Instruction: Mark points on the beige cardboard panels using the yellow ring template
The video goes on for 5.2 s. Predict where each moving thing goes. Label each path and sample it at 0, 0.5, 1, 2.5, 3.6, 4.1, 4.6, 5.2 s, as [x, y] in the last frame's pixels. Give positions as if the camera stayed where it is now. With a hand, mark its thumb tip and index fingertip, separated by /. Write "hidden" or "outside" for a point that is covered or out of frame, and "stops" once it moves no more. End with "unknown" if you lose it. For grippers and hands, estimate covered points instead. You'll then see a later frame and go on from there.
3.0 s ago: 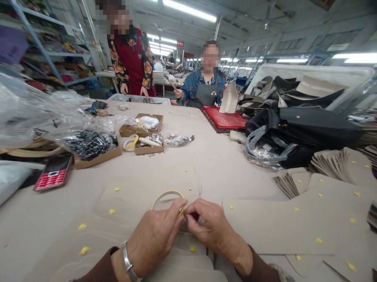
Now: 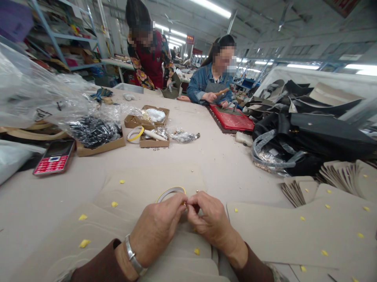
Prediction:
yellow tape ring: [172, 198] [170, 195] [163, 193] [165, 186] [164, 187] [172, 183] [175, 190] [169, 189]
left hand: [182, 207]/[188, 207] [180, 204]/[183, 207] [170, 204]/[176, 207] [170, 195]/[177, 197] [176, 194]/[177, 198] [180, 193]/[186, 186] [183, 199]/[189, 193] [180, 198]/[181, 203]
right hand: [193, 205]/[187, 210] [197, 189]/[197, 193] [198, 190]/[197, 193] [200, 188]/[203, 195] [197, 191]/[195, 194] [200, 194]/[195, 194] [192, 198]/[188, 203] [197, 183]/[197, 187]

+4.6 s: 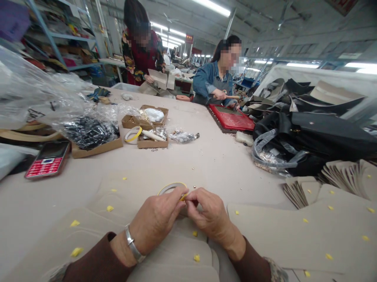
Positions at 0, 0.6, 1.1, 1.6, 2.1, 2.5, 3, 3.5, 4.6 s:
yellow tape ring: [174, 193] [167, 191] [166, 190] [164, 191] [166, 188] [172, 193] [173, 193] [170, 190] [166, 188]
left hand: [182, 202]/[188, 196] [179, 202]/[180, 206] [173, 203]/[178, 206] [172, 201]/[177, 205] [176, 197]/[180, 200] [184, 200]/[190, 183] [183, 202]/[186, 205] [181, 197]/[181, 202] [176, 196]/[179, 200]
right hand: [191, 201]/[187, 207] [196, 185]/[197, 189] [195, 186]/[195, 191] [199, 185]/[198, 189] [197, 194]/[195, 197] [194, 200]/[188, 195] [194, 202]/[189, 205] [201, 188]/[201, 191] [204, 192]/[203, 191]

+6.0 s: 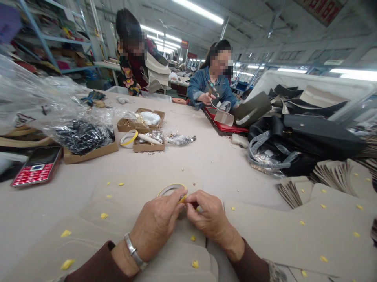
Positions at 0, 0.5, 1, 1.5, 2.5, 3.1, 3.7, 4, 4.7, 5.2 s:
yellow tape ring: [173, 195] [169, 198] [162, 194] [161, 193] [165, 192] [163, 190] [162, 190] [162, 194] stops
left hand: [181, 204]/[187, 196] [178, 206]/[181, 214] [166, 206]/[176, 209] [167, 205]/[175, 208] [176, 197]/[182, 183] [172, 198]/[179, 201] [171, 198]/[175, 205] [168, 206]/[174, 209] [171, 205]/[175, 209] [172, 203]/[175, 207]
right hand: [191, 204]/[186, 207] [194, 190]/[195, 194] [194, 184]/[196, 187] [196, 183]/[197, 182] [192, 192]/[188, 189] [185, 199]/[180, 203] [187, 182]/[188, 187] [191, 184]/[192, 190] [194, 186]/[194, 188] [190, 187]/[189, 191]

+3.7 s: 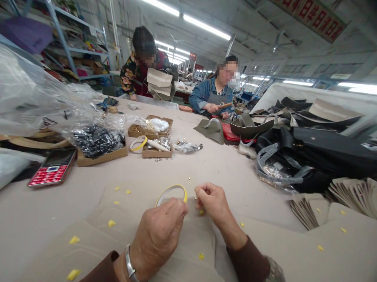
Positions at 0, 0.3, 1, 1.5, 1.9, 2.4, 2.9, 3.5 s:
left hand: [181, 209]/[185, 217] [175, 217]/[181, 220] [179, 215]/[182, 220] [179, 214]/[182, 218] [184, 208]/[191, 192] [184, 208]/[187, 209] [177, 212]/[181, 217] [174, 212]/[179, 216]
right hand: [196, 192]/[196, 197] [198, 194]/[200, 200] [201, 196]/[201, 198] [198, 197]/[196, 201] [199, 202]/[193, 199] [194, 208]/[189, 211] [195, 184]/[197, 188] [192, 184]/[192, 184]

